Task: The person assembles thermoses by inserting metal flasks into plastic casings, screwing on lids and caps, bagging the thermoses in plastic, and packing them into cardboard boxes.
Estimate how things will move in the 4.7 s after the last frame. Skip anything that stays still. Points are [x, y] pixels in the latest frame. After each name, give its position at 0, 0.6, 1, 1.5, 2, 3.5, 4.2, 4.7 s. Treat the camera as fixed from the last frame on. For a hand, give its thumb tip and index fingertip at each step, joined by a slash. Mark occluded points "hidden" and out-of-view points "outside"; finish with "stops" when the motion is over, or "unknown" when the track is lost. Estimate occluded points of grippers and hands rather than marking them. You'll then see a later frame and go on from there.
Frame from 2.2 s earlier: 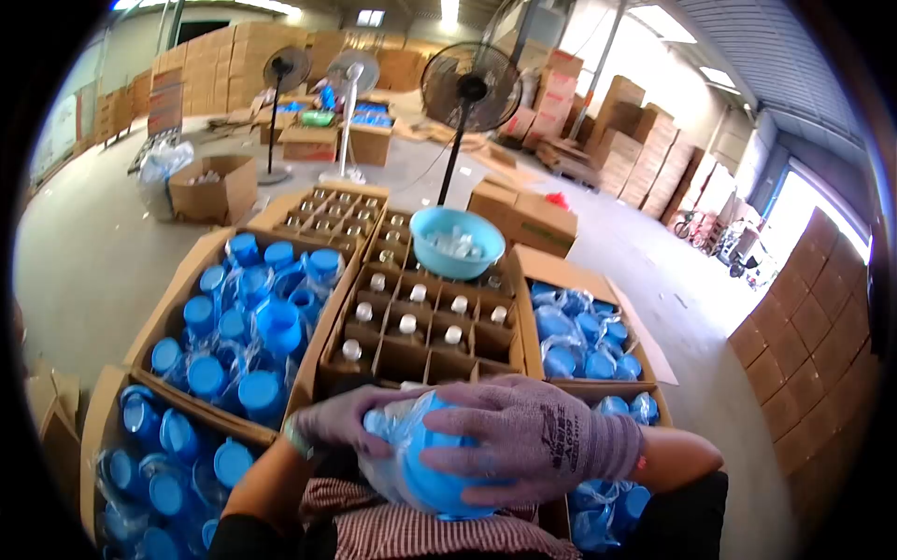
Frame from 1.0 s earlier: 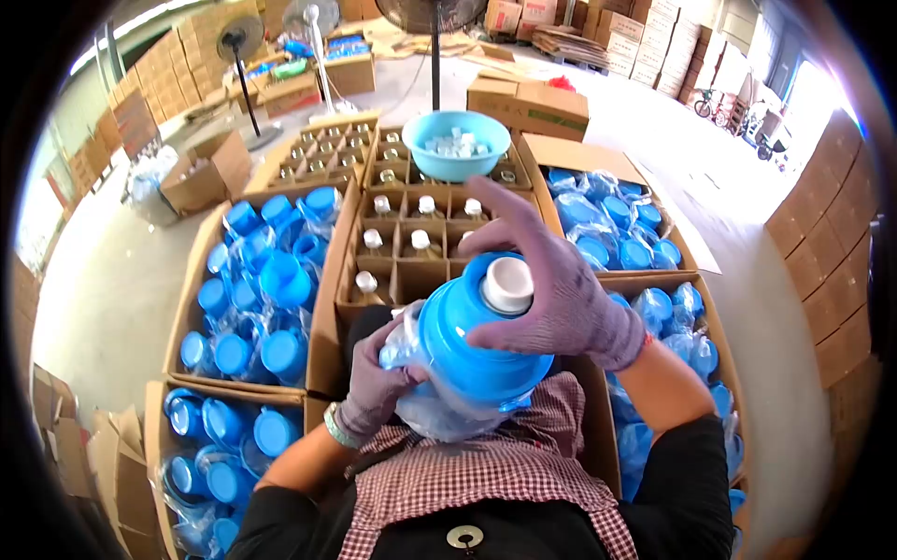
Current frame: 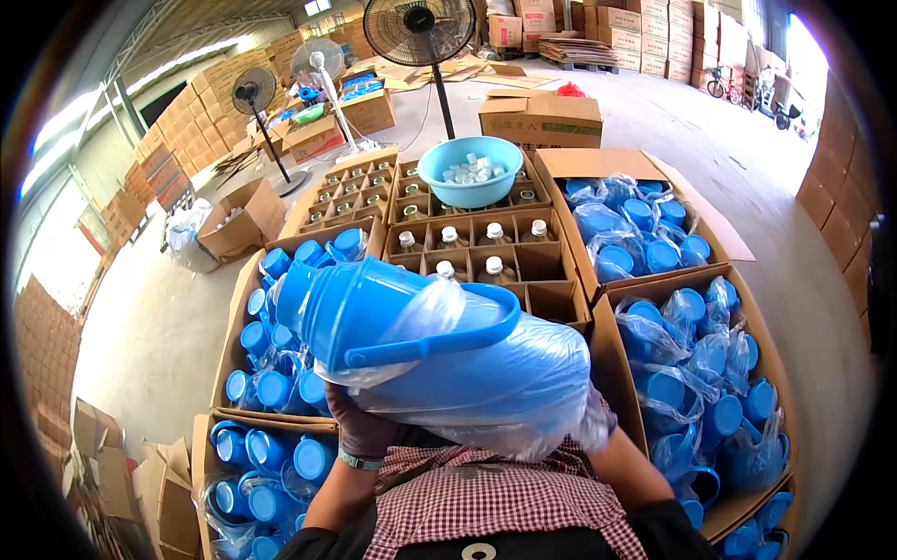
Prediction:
blue thermos with white stopper: [435, 353] [437, 350] [432, 339] [452, 355] [676, 452] [738, 483] [714, 479] [714, 479]
blue cup cap: hidden hidden hidden hidden [801, 497] hidden [772, 447] [768, 461]
clear plastic bag: [469, 378] [474, 381] [466, 373] [510, 393] [654, 434] [719, 481] [711, 478] [711, 478]
left hand: [321, 375]/[363, 339] [317, 373]/[355, 341] [308, 358]/[343, 327] [335, 342]/[360, 309] [727, 409]/[743, 386] [694, 488]/[718, 453] [664, 402]/[681, 376] [519, 308]/[518, 293]
right hand: [541, 371]/[540, 346] [525, 398]/[529, 380] [521, 396]/[524, 383] [563, 410]/[543, 321] [702, 502]/[761, 455] [774, 491]/[777, 468] [766, 463]/[776, 431] [764, 475]/[786, 437]

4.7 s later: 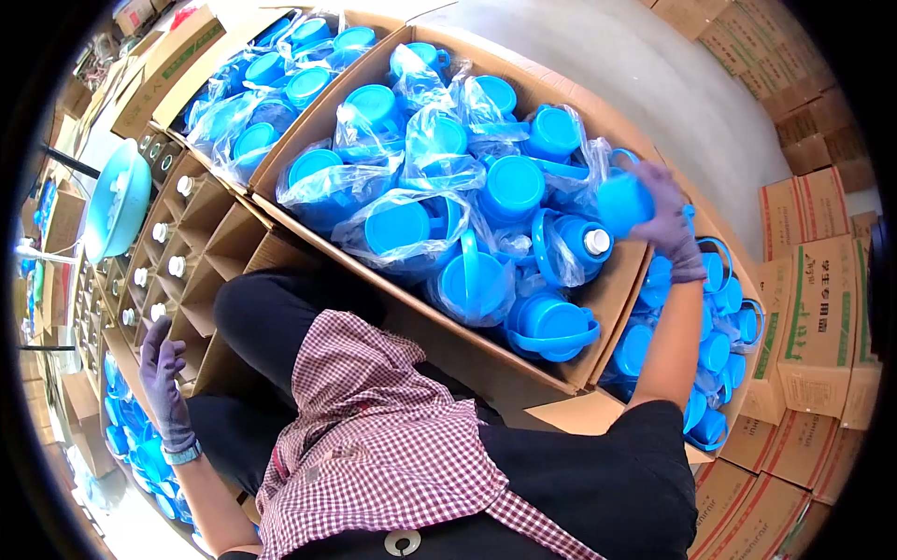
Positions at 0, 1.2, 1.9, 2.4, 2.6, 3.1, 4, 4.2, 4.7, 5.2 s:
blue thermos casing with handle: [589, 189] hidden [168, 557] [230, 443] [210, 438] [175, 439] [120, 406] stops
blue thermos shoulder lid: hidden hidden [134, 519] [178, 324] [144, 348] [136, 369] [96, 359] [101, 369] [104, 397] [131, 433]
silver flask with white stopper: [179, 266] [179, 266] [179, 266] [179, 266] [179, 266] hidden hidden [177, 272] [61, 300] [89, 312]
blue cup cap: [624, 204] hidden [598, 243] [598, 243] [598, 243] [598, 243] hidden hidden hidden hidden
clear plastic bag: [594, 171] hidden [151, 507] [233, 432] [234, 447] [219, 480] [186, 440] stops
left hand: [166, 343]/[163, 320] [225, 433]/[156, 355] [160, 522]/[133, 484] [199, 356]/[200, 336] [209, 420]/[204, 402] [121, 400]/[136, 366] [77, 377]/[91, 334] [86, 401]/[92, 359] [84, 417]/[81, 363] [107, 458]/[104, 410]

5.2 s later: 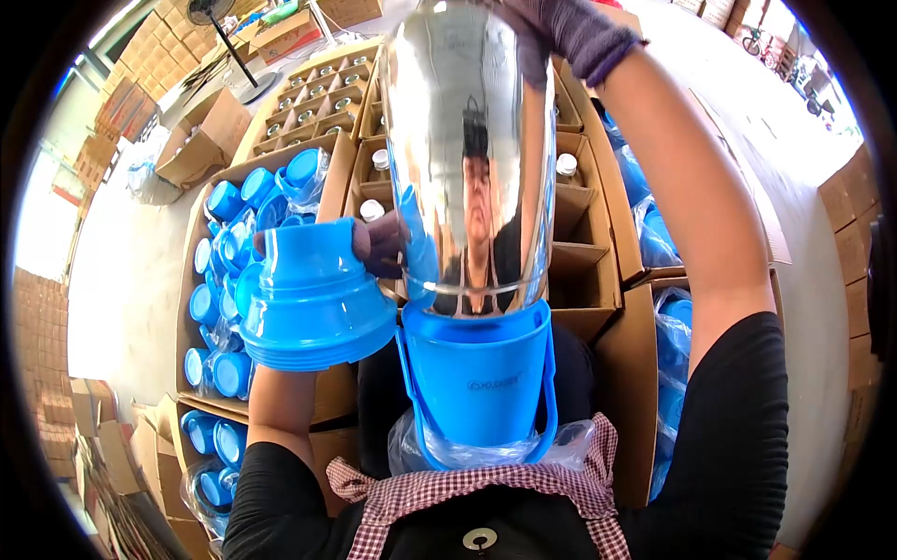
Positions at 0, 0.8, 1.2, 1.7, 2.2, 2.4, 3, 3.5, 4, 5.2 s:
blue thermos casing with handle: [476, 381] [476, 381] [476, 381] [476, 381] [476, 381] [467, 381] outside [406, 546] [420, 529] outside
blue thermos shoulder lid: [315, 297] [472, 246] [463, 265] [463, 278] [468, 275] [469, 271] [518, 389] [561, 469] [555, 494] outside
silver flask with white stopper: [469, 161] [462, 220] [462, 220] [462, 220] [462, 220] hidden hidden hidden hidden hidden
clear plastic bag: [469, 448] [469, 448] [469, 448] [469, 448] [469, 448] [469, 448] [393, 488] [403, 488] [405, 475] [387, 515]
left hand: [237, 270]/[303, 227] [428, 187]/[490, 189] [423, 240]/[468, 218] [430, 273]/[458, 235] [452, 261]/[457, 235] [438, 242]/[481, 245] [442, 556]/[373, 436] outside/[407, 519] outside/[444, 486] [358, 548]/[419, 444]
right hand: outside [558, 305]/[567, 292] [454, 240]/[454, 199] [463, 303]/[471, 200] [512, 257]/[496, 199] [411, 407]/[409, 286] [485, 309]/[514, 282] [553, 464]/[568, 398] [562, 506]/[589, 442] outside

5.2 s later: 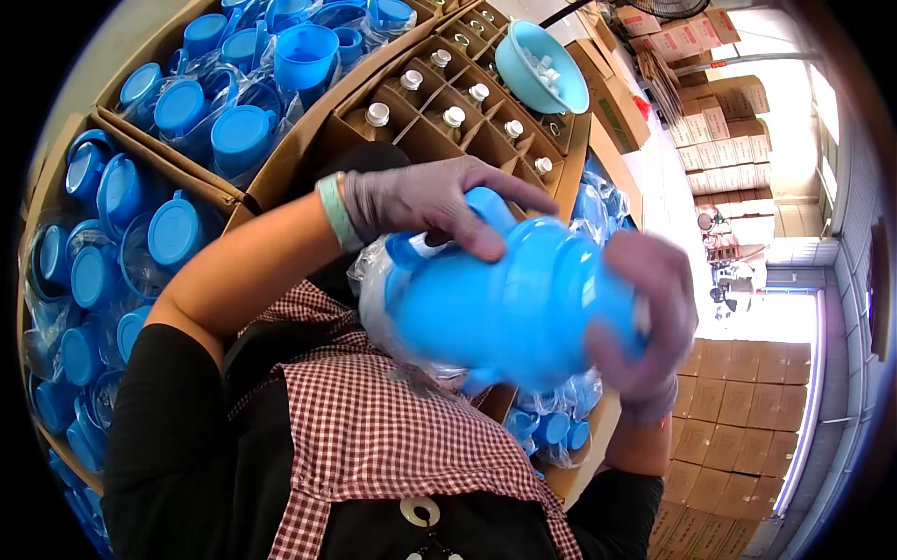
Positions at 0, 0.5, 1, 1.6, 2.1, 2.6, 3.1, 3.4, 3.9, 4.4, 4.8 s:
blue thermos casing with handle: [455, 308] [484, 310] [569, 405] [634, 392] [450, 202] [542, 248] [537, 226] [535, 234] [526, 242] [491, 240] [497, 283]
blue thermos shoulder lid: [568, 301] [605, 315] [657, 434] [647, 383] outside [578, 76] [528, 35] [536, 17] [568, 62] [571, 83] [565, 311]
silver flask with white stopper: hidden [656, 318] [662, 431] [672, 375] hidden hidden hidden hidden hidden hidden [598, 308]
clear plastic bag: [381, 301] [384, 301] [382, 271] [429, 214] [438, 201] [491, 222] [487, 200] [492, 217] [486, 220] [450, 220] [418, 199]
left hand: [499, 264]/[548, 210] [426, 216]/[406, 202] [399, 276]/[384, 269] [495, 305]/[498, 202] [295, 108]/[374, 99] [392, 154]/[432, 139] [429, 149]/[480, 148] [414, 152]/[466, 154] [478, 171]/[514, 179] [450, 207]/[468, 169] [471, 261]/[490, 206]
right hand: [595, 315]/[608, 256] [617, 318]/[649, 263] [578, 438]/[682, 367] [617, 378]/[735, 311] [559, 323]/[552, 326] [613, 375]/[645, 368] [560, 323]/[580, 296] [568, 336]/[599, 319] [555, 338]/[555, 313] [522, 331]/[513, 312] [576, 359]/[594, 323]

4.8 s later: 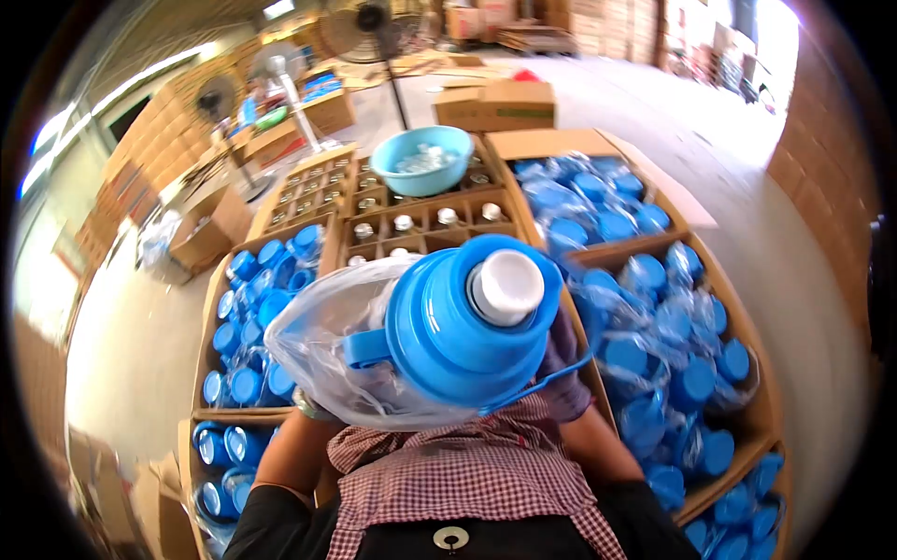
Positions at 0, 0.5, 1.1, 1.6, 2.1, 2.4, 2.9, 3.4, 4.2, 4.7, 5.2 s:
blue thermos casing with handle: [421, 347] [687, 411] [733, 425] [726, 418] [721, 413] [721, 413] [721, 413] [721, 413] hidden hidden hidden
blue thermos shoulder lid: [474, 319] [741, 466] [760, 423] [749, 416] [740, 412] [740, 412] [740, 412] hidden hidden hidden hidden
silver flask with white stopper: [502, 288] [740, 478] [772, 421] hidden hidden hidden hidden hidden hidden hidden hidden
blue thermos casing with handle: hidden hidden [715, 373] [715, 373] [715, 373] [715, 373] [740, 352] [516, 297] [404, 348] [443, 355] [427, 327]
blue thermos shoulder lid: hidden hidden hidden hidden [726, 363] [726, 363] [760, 319] [509, 263] [387, 268] [436, 266] [416, 259]
blue cup cap: [734, 360] [734, 360] [734, 360] [730, 357] [750, 414] [751, 419] [751, 419] [751, 419] hidden hidden hidden
clear plastic bag: [350, 343] [676, 413] [731, 422] [728, 411] [725, 401] [725, 401] [725, 401] hidden hidden hidden hidden
clear plastic bag: hidden hidden hidden hidden [718, 370] [718, 370] [746, 341] [529, 327] [416, 335] [441, 390] [420, 366]
left hand: [359, 355]/[369, 314] [681, 390]/[704, 373] [564, 370]/[596, 333] [297, 336]/[286, 315] [370, 310]/[360, 281] [385, 310]/[377, 282] [358, 304]/[349, 279] [358, 320]/[395, 218] [401, 374]/[354, 306] [388, 422]/[393, 368] [332, 247]/[370, 243]
right hand: [524, 340]/[533, 295] [704, 467]/[752, 439] [764, 433]/[771, 406] [731, 349]/[753, 341] [743, 413]/[764, 405] [728, 381]/[732, 367] [772, 326]/[774, 310] [610, 201]/[584, 182] [409, 256]/[385, 266] [455, 408]/[422, 400] [483, 226]/[471, 210]

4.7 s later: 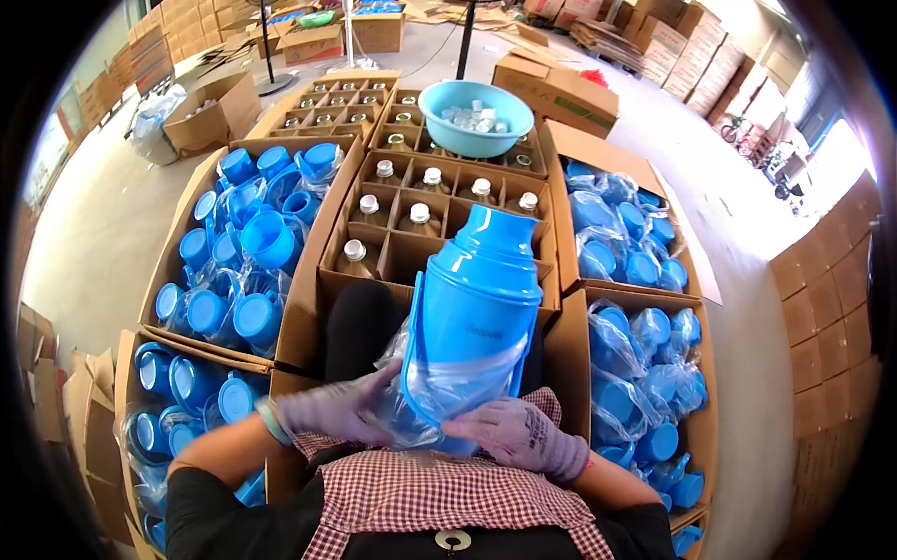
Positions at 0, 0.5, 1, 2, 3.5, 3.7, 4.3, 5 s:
blue thermos casing with handle: [462, 361] [453, 325] [453, 325] [453, 325] [453, 325] [450, 316] [432, 295] [432, 295]
blue thermos shoulder lid: [488, 259] [462, 239] [462, 239] [462, 239] [471, 240] [458, 237] [472, 241] [275, 235]
clear plastic bag: [442, 392] [423, 357] stops
left hand: [387, 429]/[404, 363] [364, 188]/[407, 196] [316, 180]/[356, 168] [355, 180]/[404, 186] [400, 290]/[436, 238] [389, 244]/[415, 237] [474, 271]/[444, 194] [283, 266]/[250, 227]
right hand: [476, 438]/[445, 424] [566, 243]/[557, 218] [571, 228]/[540, 209] [562, 219]/[556, 183] [515, 239]/[480, 254] [499, 256]/[494, 234] [508, 208]/[464, 223] [361, 248]/[343, 230]

